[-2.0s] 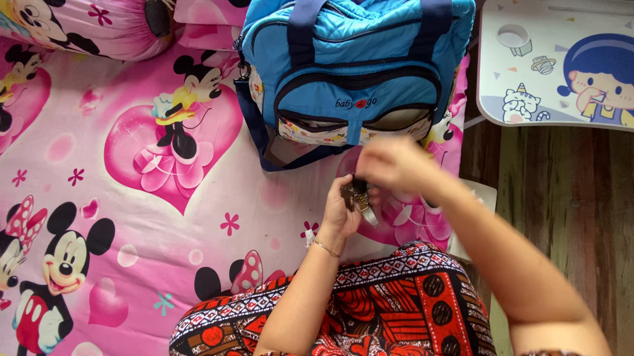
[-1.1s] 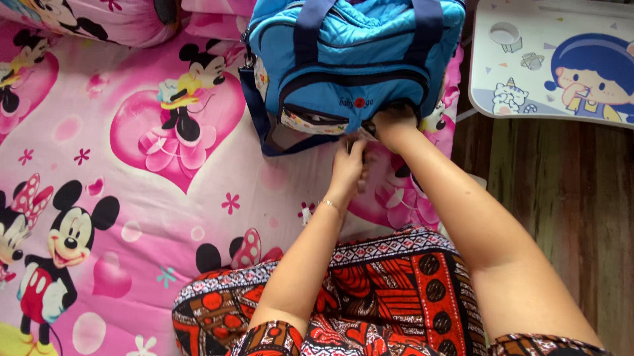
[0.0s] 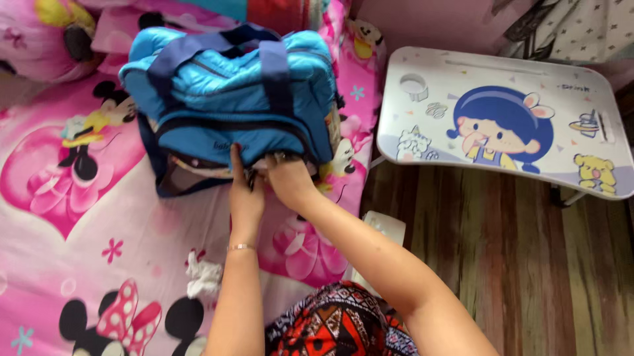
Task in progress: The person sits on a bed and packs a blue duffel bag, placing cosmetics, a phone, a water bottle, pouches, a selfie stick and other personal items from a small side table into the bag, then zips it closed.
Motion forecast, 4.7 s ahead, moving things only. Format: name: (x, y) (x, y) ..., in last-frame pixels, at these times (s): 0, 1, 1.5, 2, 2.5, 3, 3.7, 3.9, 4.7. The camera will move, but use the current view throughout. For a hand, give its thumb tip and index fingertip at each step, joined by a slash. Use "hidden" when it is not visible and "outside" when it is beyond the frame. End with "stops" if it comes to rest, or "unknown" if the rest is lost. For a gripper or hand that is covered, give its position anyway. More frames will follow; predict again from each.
metal wristwatch: hidden (373, 212) (484, 171) (472, 110) (466, 110) (458, 104) (460, 86) (460, 88) (457, 97)
keys with black fob: hidden (341, 198) (442, 165) (440, 122) (438, 112) (457, 97) (446, 88) (440, 86) (440, 86)
pink earbuds case: hidden (381, 148) (450, 118) (414, 103) (419, 92) stops
left hand: (257, 178)/(232, 144) (330, 183)/(336, 185) (434, 156)/(439, 158) (431, 115)/(437, 121) (436, 107)/(439, 116) (433, 113)/(436, 115) (437, 107)/(432, 108) (437, 106)/(432, 107) (431, 116)/(424, 110)
right hand: (268, 174)/(269, 163) (391, 136)/(377, 142) (453, 115)/(448, 114) (417, 100)/(417, 98) (444, 112)/(437, 108) (455, 96)/(455, 93) (444, 94)/(450, 85) (451, 99)/(448, 96) (431, 115)/(434, 111)

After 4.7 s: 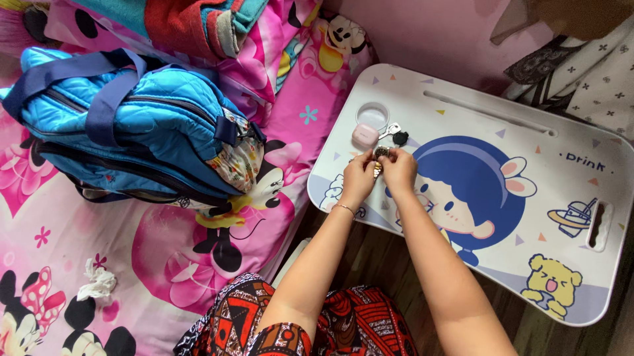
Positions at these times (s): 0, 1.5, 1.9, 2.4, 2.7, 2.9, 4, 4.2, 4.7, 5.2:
blue duffel bag: (141, 129) (144, 122) (122, 138) (95, 147) (90, 148) (82, 156) stops
metal wristwatch: (379, 160) (346, 158) stops
metallic mauve mascara tube: hidden hidden (108, 205) (74, 195) (52, 202) (67, 215) (86, 195) (93, 193) (50, 212) (78, 218)
slim pink cosmetic tube: hidden hidden hidden hidden hidden hidden hidden hidden (44, 214) (100, 237)
left hand: (372, 162)/(370, 151) (83, 186)/(77, 175) (110, 219)/(102, 215) (106, 217)/(98, 215) (110, 217)/(103, 212) (114, 217)/(108, 200) (110, 200)/(111, 199) (114, 200)/(116, 200) (69, 213)/(74, 209) (104, 224)/(109, 221)
right hand: (381, 158)/(388, 153) (102, 185)/(101, 180) (119, 206)/(112, 201) (66, 185)/(67, 180) (37, 182)/(34, 180) (57, 205)/(48, 197) (131, 196)/(142, 194) (124, 197)/(132, 196) (32, 195)/(40, 187) (121, 191)/(123, 191)

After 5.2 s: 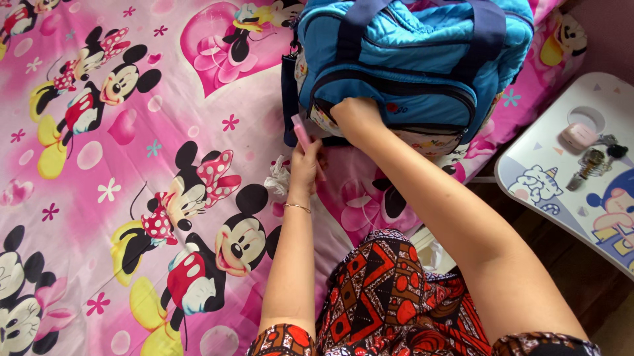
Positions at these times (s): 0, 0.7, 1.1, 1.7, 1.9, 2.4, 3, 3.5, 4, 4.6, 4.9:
metallic mauve mascara tube: (299, 127) (302, 127) (300, 129) (306, 126) (293, 126) (295, 147) (295, 151) (369, 171) (507, 201) (554, 156) (552, 157)
slim pink cosmetic tube: (308, 150) (309, 152) (309, 152) (313, 148) (301, 149) (301, 168) (302, 169) (366, 184) (499, 206) (542, 160) (541, 159)
dark red lip tint with pink cap: hidden hidden hidden hidden hidden (310, 157) (309, 159) (381, 180) (518, 211) (565, 159) (564, 158)
small reddish lip gloss: hidden hidden hidden hidden hidden hidden hidden (406, 178) (565, 224) (600, 181) (600, 180)
left hand: (318, 140)/(319, 140) (322, 139)/(321, 138) (323, 141)/(321, 139) (328, 138)/(325, 132) (317, 137)/(317, 130) (315, 157)/(315, 154) (316, 157)/(319, 153) (385, 181)/(386, 178) (529, 213)/(519, 210) (572, 168)/(568, 164) (571, 168)/(568, 160)
right hand: (341, 116)/(339, 117) (341, 126)/(338, 125) (341, 132)/(344, 133) (329, 133)/(333, 128) (331, 118)/(335, 113) (327, 122)/(328, 119) (333, 120)/(330, 113) (423, 174)/(421, 163) (596, 222)/(594, 214) (625, 190)/(632, 179) (621, 193)/outside

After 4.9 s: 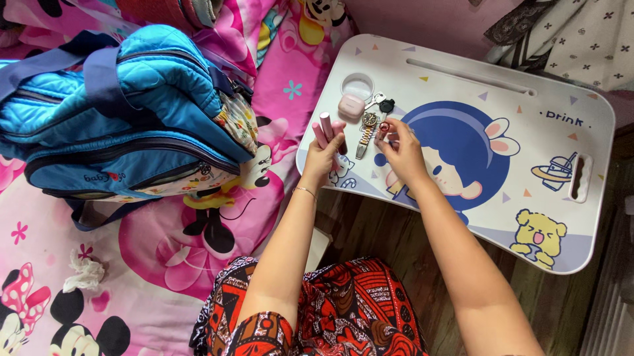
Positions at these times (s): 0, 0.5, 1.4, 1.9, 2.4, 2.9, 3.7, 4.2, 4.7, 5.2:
blue duffel bag: (124, 117) (124, 117) (124, 117) (124, 117) (124, 117) (124, 117) (124, 117) (124, 117) (136, 125) (149, 119)
metallic mauve mascara tube: (328, 133) (343, 154) (336, 144) (354, 136) (357, 136) (354, 140) (345, 151) stops
slim pink cosmetic tube: (321, 138) (333, 159) (328, 146) (349, 140) (347, 139) (346, 140) (335, 152) stops
dark red lip tint with pink cap: (338, 130) (355, 159) (397, 133) (406, 131) (397, 134) (393, 135) (382, 139) stops
left hand: (342, 137)/(344, 129) (351, 158)/(355, 149) (346, 155)/(340, 154) (358, 154)/(343, 146) (362, 150)/(340, 140) (355, 148)/(335, 136) (327, 150)/(317, 139) (127, 201)/(123, 193) (69, 188)/(77, 177) (100, 191)/(100, 184)
right hand: (382, 143)/(389, 124) (354, 177)/(360, 167) (393, 150)/(403, 141) (387, 161)/(406, 145) (386, 150)/(403, 135) (382, 152)/(403, 130) (383, 159)/(407, 130) (280, 194)/(281, 182) (165, 169)/(140, 144) (182, 152)/(171, 139)

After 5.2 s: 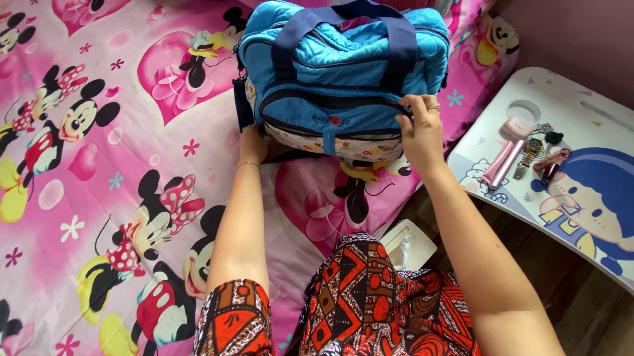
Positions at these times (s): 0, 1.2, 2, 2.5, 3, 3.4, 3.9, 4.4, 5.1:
pink perfume bottle: hidden hidden (290, 119) (286, 126) (285, 111) (545, 63) (589, 94) (569, 82) (565, 78)
left hand: (263, 130)/(263, 124) (299, 116)/(298, 89) (288, 172)/(297, 166) (288, 173)/(296, 165) (283, 166)/(285, 146) (344, 161)/(319, 131) (448, 181)/(445, 161) (474, 188)/(476, 170) (423, 175)/(423, 158)
right hand: (399, 118)/(401, 104) (317, 97)/(316, 94) (411, 127)/(415, 121) (294, 124)/(297, 116) (293, 126)/(301, 112) (551, 76)/(562, 56) (589, 99)/(602, 83) (571, 85)/(579, 67) (571, 100)/(590, 84)

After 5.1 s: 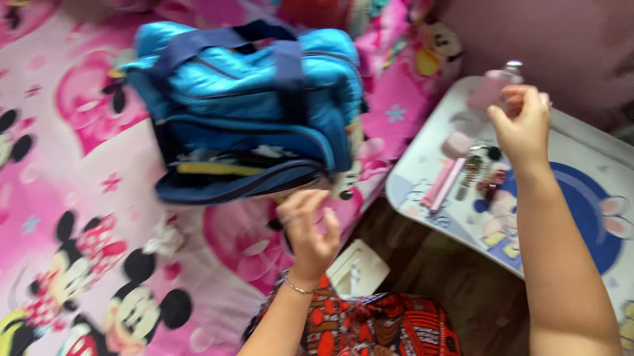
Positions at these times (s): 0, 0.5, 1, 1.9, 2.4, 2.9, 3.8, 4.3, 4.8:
black smartphone: hidden hidden hidden hidden (329, 131) (521, 246) (531, 245) (526, 247) (528, 240)
white charger with black cable: (267, 152) (267, 152) hidden hidden (366, 181) (551, 260) (568, 138) (545, 125) (531, 128)
left hand: (326, 211)/(319, 194) (225, 216)/(223, 198) (225, 220)/(227, 210) (223, 215)/(225, 198) (280, 216)/(236, 175) (507, 248)/(504, 237) (525, 246)/(516, 236) (521, 246)/(512, 235) (521, 237)/(514, 230)
right hand: (487, 112)/(504, 95) (265, 189)/(277, 187) (270, 162)/(272, 149) (263, 170)/(259, 148) (339, 140)/(345, 94) (553, 241)/(528, 221) (589, 125)/(576, 127) (556, 112)/(567, 121) (572, 154)/(564, 149)

